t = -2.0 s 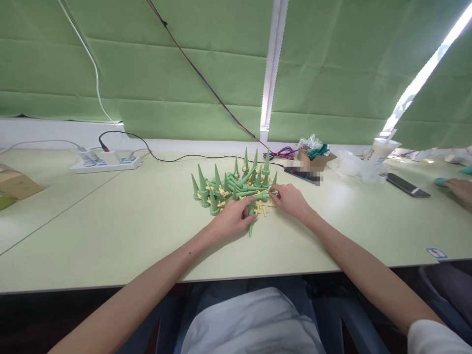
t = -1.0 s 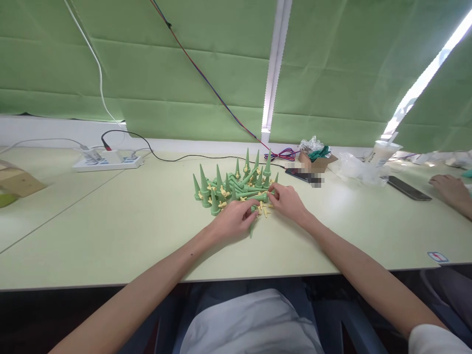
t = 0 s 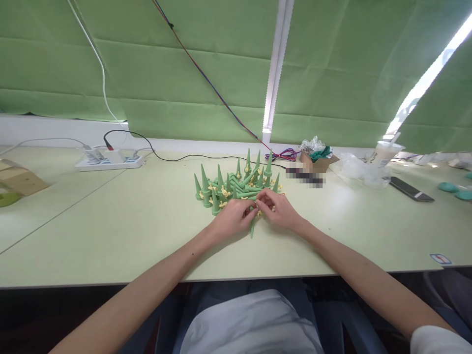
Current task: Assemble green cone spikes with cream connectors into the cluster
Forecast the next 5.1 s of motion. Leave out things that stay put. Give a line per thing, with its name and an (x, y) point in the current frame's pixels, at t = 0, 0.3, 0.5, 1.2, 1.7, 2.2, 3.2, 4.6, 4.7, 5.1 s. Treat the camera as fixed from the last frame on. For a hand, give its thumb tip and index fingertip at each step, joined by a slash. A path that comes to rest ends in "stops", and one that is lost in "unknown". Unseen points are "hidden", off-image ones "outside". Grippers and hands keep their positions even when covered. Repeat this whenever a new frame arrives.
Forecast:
left hand: (256, 209)/(251, 220) (254, 209)/(249, 220) (253, 208)/(251, 219) (252, 204)/(253, 211) (252, 204)/(253, 211) (251, 204)/(253, 210) (255, 212)/(258, 207) (256, 205)/(258, 203) stops

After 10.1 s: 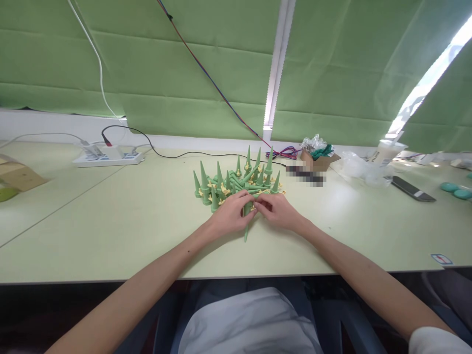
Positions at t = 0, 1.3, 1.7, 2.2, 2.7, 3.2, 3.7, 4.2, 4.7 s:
small cream connector: (253, 206) (253, 206) (253, 206) (253, 206) (253, 205) (254, 203) (254, 197) stops
left hand: (256, 210)/(256, 209) (255, 210)/(255, 211) (255, 210)/(255, 210) (255, 210)/(256, 210) (257, 207)/(258, 208) (256, 204)/(260, 199) (253, 199)/(255, 194) (252, 196)/(253, 192) (251, 196)/(252, 191)
right hand: (257, 204)/(260, 212) (257, 205)/(262, 212) (257, 205)/(262, 212) (257, 204)/(262, 212) (257, 201)/(264, 211) (256, 199)/(258, 206) (258, 199)/(256, 203) stops

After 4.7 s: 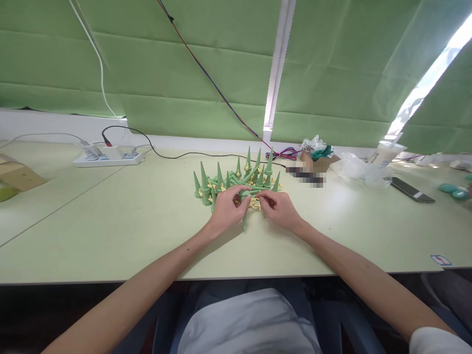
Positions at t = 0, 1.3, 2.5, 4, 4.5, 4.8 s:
left hand: (251, 197)/(252, 191) (258, 205)/(258, 193) stops

